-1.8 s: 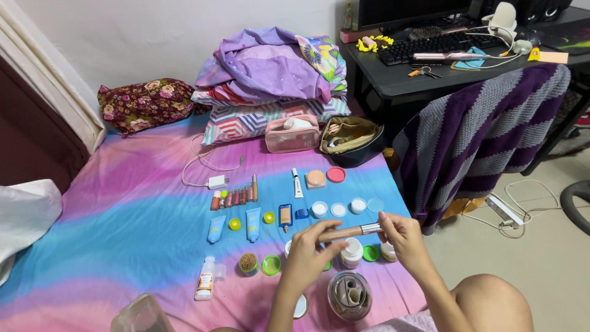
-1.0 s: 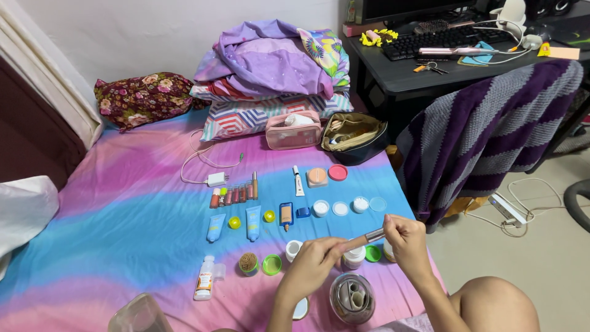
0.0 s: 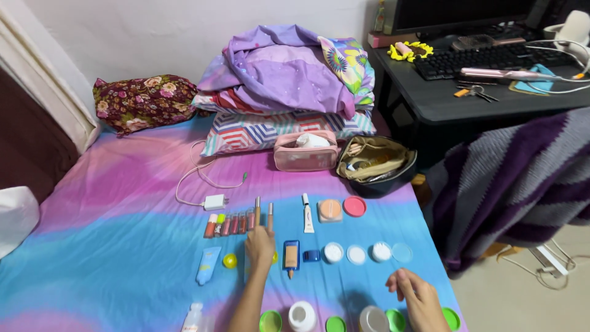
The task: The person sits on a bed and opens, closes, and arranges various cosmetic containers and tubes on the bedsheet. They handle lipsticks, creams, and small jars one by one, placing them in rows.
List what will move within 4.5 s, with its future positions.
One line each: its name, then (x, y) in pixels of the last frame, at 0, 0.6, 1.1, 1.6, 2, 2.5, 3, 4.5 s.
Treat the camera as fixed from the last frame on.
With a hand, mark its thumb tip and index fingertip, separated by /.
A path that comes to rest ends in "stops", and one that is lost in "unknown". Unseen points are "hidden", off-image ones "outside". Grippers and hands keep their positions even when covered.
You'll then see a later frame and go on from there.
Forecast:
beige concealer tube with silver cap: (270, 219) (263, 209) stops
slim white cream tube: (307, 214) (307, 214) (306, 212) (338, 234) (380, 288) (392, 322) outside (272, 215)
left hand: (272, 232)/(267, 234) (261, 220)/(260, 207) (313, 225)/(303, 226) (334, 255)/(328, 245) (363, 300)/(361, 287) outside/(380, 313) outside/(376, 319) (272, 226)/(268, 221)
right hand: (401, 271)/(391, 287) (398, 268)/(388, 286) (394, 270)/(385, 288) (385, 277)/(382, 261) (411, 278)/(406, 258) (423, 289)/(422, 311) (428, 322)/(420, 305) (394, 271)/(389, 277)

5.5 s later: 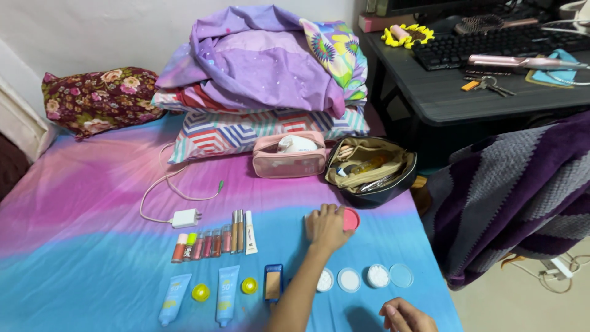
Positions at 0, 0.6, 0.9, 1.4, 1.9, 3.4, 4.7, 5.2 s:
round pink powder lid: (348, 219) (350, 210) (323, 220) (323, 228) (367, 266) outside (276, 224) (271, 229)
clear jar of peach powder: (320, 230) (320, 230) (320, 230) (323, 234) (370, 276) outside (276, 229) (271, 235)
left hand: (352, 233)/(342, 207) (354, 225)/(348, 199) (331, 232)/(319, 209) (327, 247)/(318, 211) (381, 297)/(355, 239) outside (289, 228)/(264, 216) (247, 234)/(237, 234)
right hand: (388, 305)/(384, 314) (384, 303)/(384, 313) (382, 302)/(383, 316) (381, 302)/(383, 314) (397, 302)/(393, 265) outside/(425, 316) (391, 299)/(381, 283) (394, 301)/(381, 284)

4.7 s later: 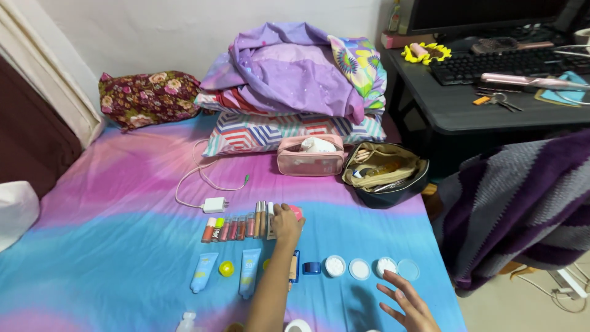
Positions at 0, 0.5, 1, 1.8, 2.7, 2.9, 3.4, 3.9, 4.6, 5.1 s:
light blue sunscreen tube: (249, 272) (249, 270) (250, 268) (379, 291) (395, 292) (392, 294) (395, 299) (394, 300) (402, 301) (411, 303)
round yellow cap: (266, 265) (266, 265) (266, 265) (266, 265) (329, 297) (342, 306) (352, 307) (352, 286) (357, 287) (360, 310)
left hand: (304, 220)/(282, 208) (267, 221)/(258, 221) (261, 281)/(250, 275) (303, 270)/(302, 261) (338, 310)/(331, 273) (351, 322)/(346, 292) (359, 320)/(354, 291) (349, 281)/(336, 287) (355, 298)/(355, 283) (371, 331)/(369, 301)
right hand: (396, 283)/(387, 273) (399, 286)/(387, 273) (398, 296)/(385, 278) (381, 294)/(371, 293) (392, 292)/(383, 286) (386, 294)/(378, 292) (391, 296)/(378, 292) (394, 294)/(381, 291) (400, 295)/(389, 288) (394, 298)/(399, 288)

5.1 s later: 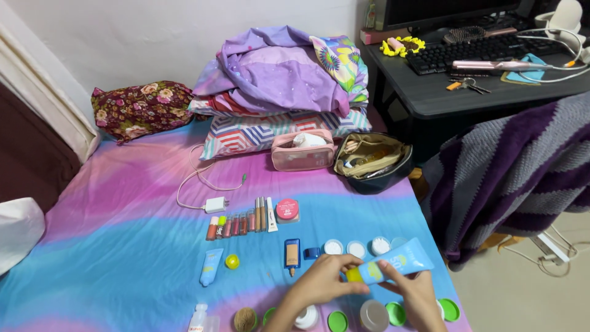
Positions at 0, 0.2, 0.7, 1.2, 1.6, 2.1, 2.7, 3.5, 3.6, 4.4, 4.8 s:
light blue sunscreen tube: (396, 263) (354, 215) (307, 202) stops
round yellow cap: (355, 276) (336, 238) (323, 230) (311, 222) stops
light blue sunscreen tube: (210, 266) (210, 266) (210, 266) (227, 248) (239, 235) (370, 259) (382, 254) (392, 259) (393, 260) (401, 265) (401, 268)
round yellow cap: (232, 261) (232, 261) (232, 261) (232, 261) (232, 261) (232, 261) (237, 260) (351, 265) (353, 265) (364, 260) (365, 272)
left hand: (365, 291)/(362, 268) (349, 241)/(336, 237) (314, 213)/(310, 216) (220, 250)/(214, 249) (244, 253)/(229, 244) (359, 289)/(346, 255) (244, 263)/(233, 256) (360, 277)/(351, 256) (363, 277)/(357, 255) (357, 282)/(346, 236) (368, 284)/(365, 262)
right hand: (384, 265)/(389, 257) (393, 254)/(394, 245) (385, 259)/(388, 249) (387, 258)/(385, 248) (374, 262)/(366, 249) (372, 265)/(365, 268) (378, 261)/(372, 246) (384, 263)/(378, 250) (385, 264)/(376, 252) (400, 265)/(390, 261) (394, 267)/(388, 261)

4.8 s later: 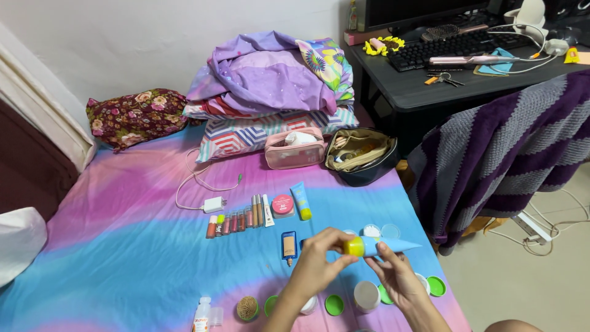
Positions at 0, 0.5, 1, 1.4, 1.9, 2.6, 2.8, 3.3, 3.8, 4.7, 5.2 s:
light blue sunscreen tube: (389, 246) (389, 247) (390, 248) (396, 246) (389, 246) (383, 238) (349, 208) (314, 195) stops
round yellow cap: (354, 246) (348, 249) (350, 252) (355, 247) (349, 250) (349, 254) (341, 232) (327, 219) (316, 209) stops
blue and beige foundation bottle: (289, 245) (289, 245) (289, 245) (289, 245) (289, 245) (289, 245) (289, 245) (289, 245) (289, 245) (318, 227) (364, 240)
left hand: (357, 258)/(354, 238) (351, 247)/(353, 244) (352, 274)/(338, 228) (355, 256)/(353, 237) (352, 264)/(344, 230) (362, 263)/(354, 237) (345, 223)/(336, 219) (318, 204)/(318, 204) (309, 200)/(299, 203) (316, 229)/(314, 232) (303, 235)/(298, 243)
right hand: (384, 247)/(378, 243) (375, 253)/(381, 245) (379, 252)/(381, 239) (380, 249)/(385, 238) (377, 252)/(378, 239) (366, 255)/(369, 237) (371, 246)/(372, 230) (373, 253)/(374, 241) (373, 253)/(370, 244) (355, 242)/(346, 241) (372, 237)/(366, 238)

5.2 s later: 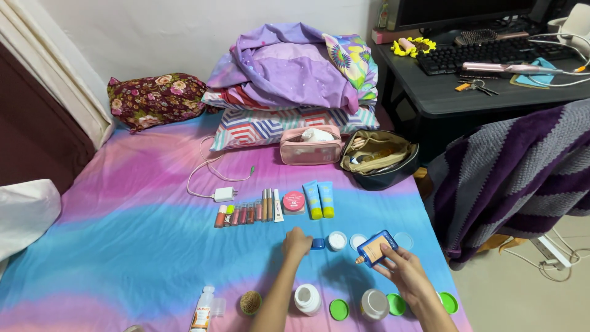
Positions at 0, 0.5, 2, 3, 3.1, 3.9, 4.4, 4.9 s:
blue and beige foundation bottle: (376, 248) (384, 250) (384, 256) (388, 257) (389, 258) (347, 202) (339, 199) (338, 198)
dark blue bottle cap: (317, 243) (315, 240) (361, 260) (364, 261) (366, 260) (349, 215) (343, 210) (339, 211)
left hand: (313, 236)/(306, 244) (321, 243)/(310, 242) (361, 247)/(356, 259) (370, 267)/(364, 258) (372, 269)/(365, 257) (349, 208)/(341, 206) (335, 202)/(336, 204) (357, 252)/(362, 237)
right hand: (385, 246)/(378, 246) (389, 248)/(384, 247) (388, 255)/(383, 250) (392, 252)/(390, 249) (393, 250)/(391, 249) (392, 255)/(390, 245) (395, 259)/(393, 250) (385, 260)/(383, 253)

